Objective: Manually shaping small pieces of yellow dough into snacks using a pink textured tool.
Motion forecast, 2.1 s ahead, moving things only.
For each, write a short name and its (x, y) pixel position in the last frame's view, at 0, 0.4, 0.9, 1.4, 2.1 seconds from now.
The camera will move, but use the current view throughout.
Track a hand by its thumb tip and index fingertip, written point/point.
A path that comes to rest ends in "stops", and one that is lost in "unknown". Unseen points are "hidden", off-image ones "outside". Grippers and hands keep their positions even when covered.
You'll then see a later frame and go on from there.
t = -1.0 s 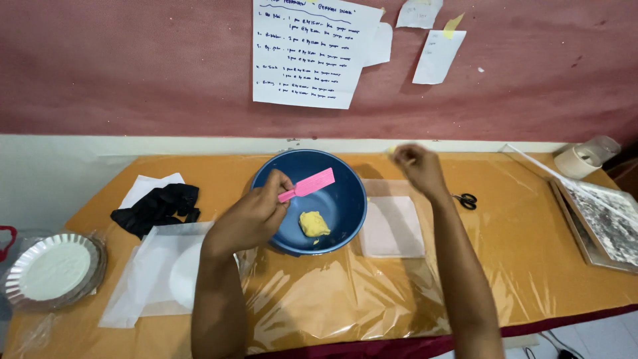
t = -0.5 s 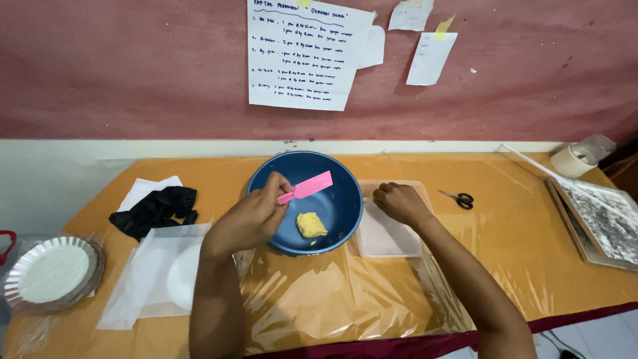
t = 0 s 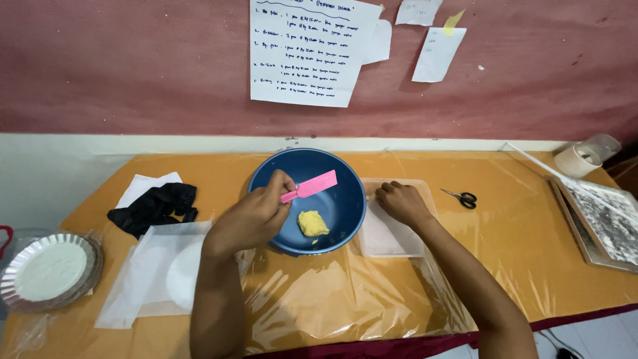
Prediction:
right hand: (380, 198)/(383, 198) (369, 203)/(371, 203) (367, 201)/(369, 202) (364, 203)/(367, 202) (368, 199)/(366, 194)

